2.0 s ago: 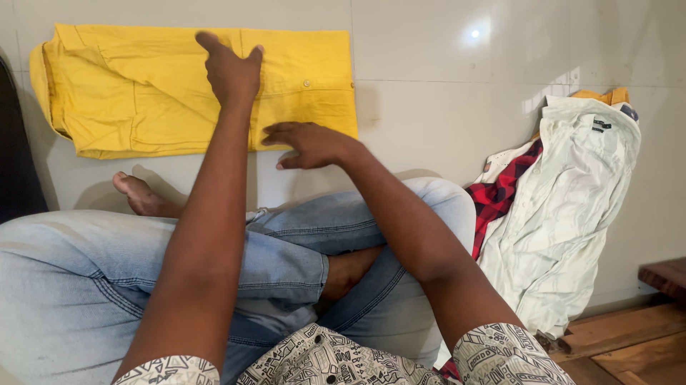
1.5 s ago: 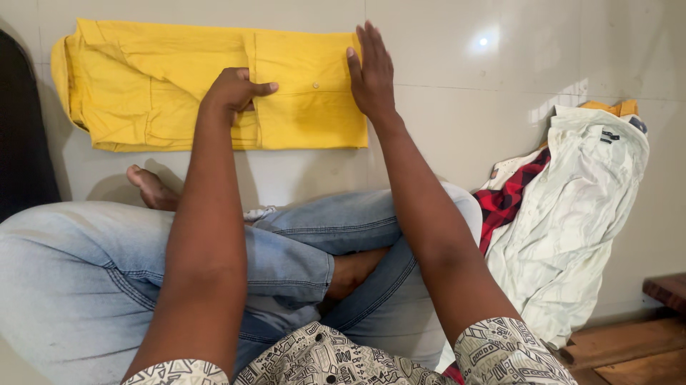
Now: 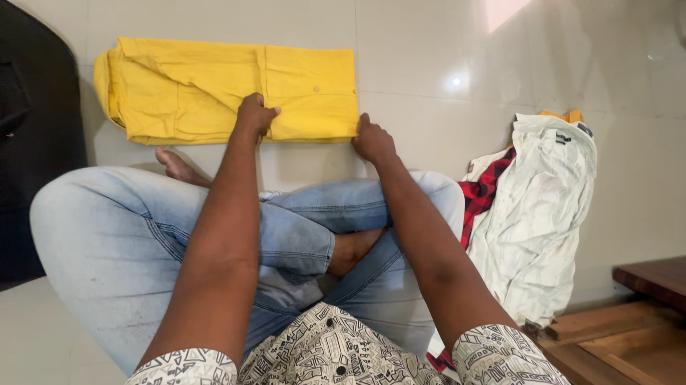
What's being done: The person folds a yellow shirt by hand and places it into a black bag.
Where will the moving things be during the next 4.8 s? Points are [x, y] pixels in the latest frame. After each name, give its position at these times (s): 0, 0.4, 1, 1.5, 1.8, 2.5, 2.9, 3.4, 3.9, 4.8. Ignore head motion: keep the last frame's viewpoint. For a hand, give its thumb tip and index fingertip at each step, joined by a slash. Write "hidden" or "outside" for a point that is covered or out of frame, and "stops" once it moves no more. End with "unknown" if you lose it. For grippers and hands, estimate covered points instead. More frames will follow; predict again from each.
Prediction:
yellow button-up shirt: [227, 93] [225, 92] [220, 89] [222, 87] [215, 91] [217, 86] [234, 93] [252, 95] [252, 96] [263, 100]
left hand: [280, 111]/[267, 109] [281, 109]/[263, 107] [284, 84]/[263, 88] [271, 81]/[268, 73] [261, 83]/[247, 85] [295, 80]/[270, 51] [308, 92]/[284, 60] [314, 94]/[291, 61] [304, 97]/[290, 68] [304, 106]/[276, 74]
right hand: [357, 136]/[363, 125] [341, 106]/[352, 97] [318, 99]/[323, 75] [331, 71]/[343, 46] [309, 89]/[321, 61] [317, 65]/[336, 43] [328, 82]/[342, 55] [329, 77]/[343, 53] [319, 97]/[320, 72] [372, 92]/[379, 95]

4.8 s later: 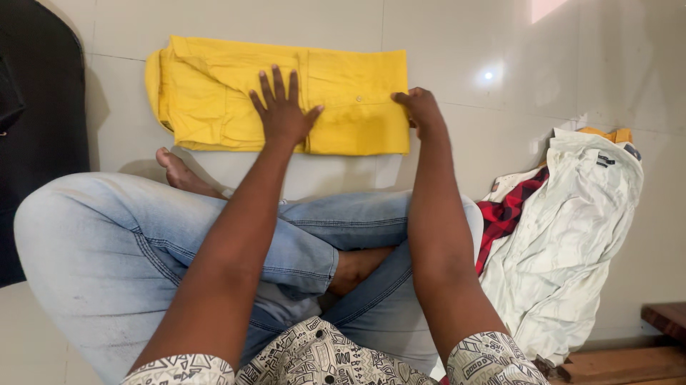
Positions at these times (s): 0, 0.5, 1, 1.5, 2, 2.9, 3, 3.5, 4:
yellow button-up shirt: [279, 98] [367, 103] [322, 95] [323, 96] [310, 86] [321, 92] [329, 92] [322, 112] [318, 115]
left hand: [322, 107]/[293, 72] [325, 84]/[332, 75] [273, 71]/[314, 67] [294, 79]/[308, 76] [270, 75]/[284, 61] [285, 74]/[277, 67] [290, 58]/[289, 61] [281, 59]/[281, 50] [271, 54]/[261, 48]
right hand: [394, 95]/[402, 99] [462, 82]/[477, 77] [343, 57]/[348, 68] [355, 92]/[365, 73] [350, 83]/[359, 63] [356, 72]/[354, 62] [356, 82]/[355, 65] [312, 180]/[306, 163] [358, 103]/[367, 103]

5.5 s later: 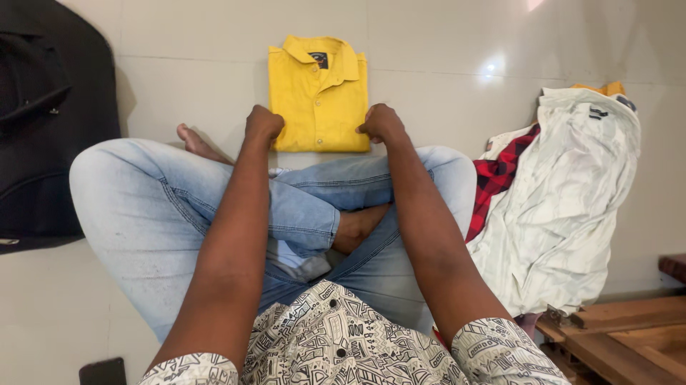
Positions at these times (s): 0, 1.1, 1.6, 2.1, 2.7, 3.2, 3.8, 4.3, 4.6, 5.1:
yellow button-up shirt: [318, 98] [313, 97] [306, 103] [300, 105] stops
left hand: [276, 122]/[269, 120] [273, 120]/[260, 113] [258, 42]/[244, 38] [263, 43]/[242, 30] [288, 55]/[284, 64] [275, 41]/[274, 41] [260, 46]/[256, 29] [270, 68]/[284, 52] [285, 68]/[280, 60] [285, 62]/[283, 61]
right hand: [359, 130]/[369, 127] [352, 133]/[365, 123] [340, 54]/[347, 52] [325, 53]/[321, 29] [326, 67]/[330, 52] [321, 38]/[326, 33] [330, 50]/[331, 44] [326, 76]/[311, 71] [307, 68]/[306, 67] [301, 73]/[299, 63]

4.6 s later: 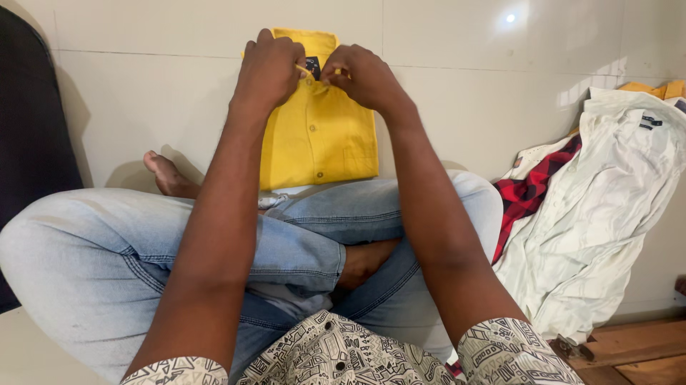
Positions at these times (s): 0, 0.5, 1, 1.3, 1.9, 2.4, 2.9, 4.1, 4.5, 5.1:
yellow button-up shirt: [318, 113] [318, 113] [309, 111] [312, 113] [309, 111] [310, 112] [312, 108] [304, 101] [307, 99] [313, 102]
left hand: [302, 73]/[297, 64] [302, 66]/[300, 65] [244, 52]/[229, 41] [255, 60]/[243, 58] [247, 58]/[246, 56] [250, 65]/[242, 53] [266, 66]/[239, 42] [302, 90]/[292, 64] [311, 92]/[291, 57] [303, 97]/[272, 59]
right hand: [329, 77]/[328, 76] [321, 83]/[321, 71] [372, 37]/[375, 38] [352, 64]/[360, 58] [358, 54]/[362, 45] [357, 69]/[360, 46] [353, 62]/[361, 42] [311, 93]/[299, 71] [323, 81]/[348, 48] [332, 85]/[356, 50]

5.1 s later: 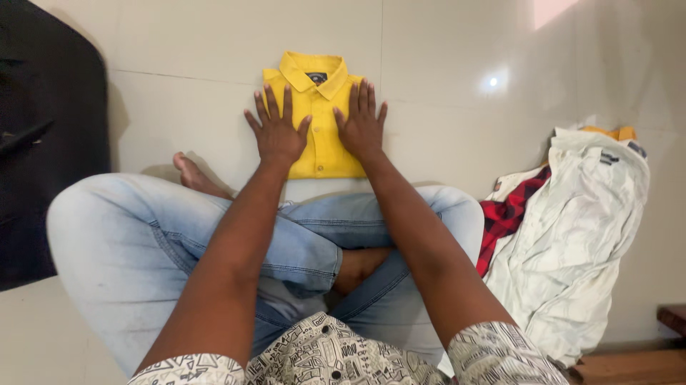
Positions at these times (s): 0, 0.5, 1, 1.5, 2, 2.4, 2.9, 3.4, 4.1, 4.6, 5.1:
yellow button-up shirt: [318, 119] [318, 119] [318, 119] [318, 119] [318, 119] [322, 128] [324, 126] [335, 123] [338, 123] stops
black duffel bag: [48, 128] [48, 128] [48, 128] [48, 128] [48, 128] [48, 128] [48, 128] [48, 128] [48, 128] [48, 128] [108, 89]
left hand: [310, 119]/[287, 87] [321, 173]/[300, 142] [329, 156]/[296, 128] [321, 171]/[289, 143] [300, 158]/[274, 147] [299, 151]/[260, 141] [301, 159]/[274, 139] [335, 163]/[335, 153] [253, 158]/[230, 120] [122, 145]/[78, 138] [50, 52]/[21, 44]
right hand: [335, 111]/[357, 83] [333, 168]/[351, 138] [337, 138]/[357, 109] [343, 149]/[350, 147] [367, 141]/[370, 142] [357, 140]/[373, 134] [359, 129]/[374, 122] [345, 131]/[346, 131] [334, 140]/[344, 136] [334, 145]/[344, 143] [340, 142]/[350, 143]

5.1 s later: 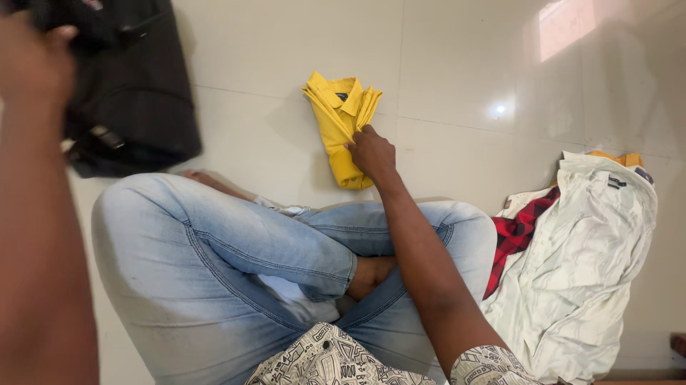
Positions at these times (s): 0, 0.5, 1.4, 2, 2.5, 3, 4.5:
yellow button-up shirt: [345, 130] [371, 128] [431, 70] [304, 89] [284, 63] [291, 61] hidden
black duffel bag: [123, 86] [273, 85] [285, 97] [273, 95] [262, 93] [248, 82] hidden
left hand: [72, 48]/[45, 39] [318, 78]/[282, 71] [255, 62]/[250, 38] [228, 56]/[216, 39] [225, 55]/[215, 38] [232, 39]/[217, 18] unknown
right hand: [346, 144]/[356, 145] [372, 143]/[382, 142] [442, 99]/[464, 106] [317, 107]/[326, 103] [296, 38]/[306, 22] [264, 87]/[267, 47] [405, 107]/[389, 105]

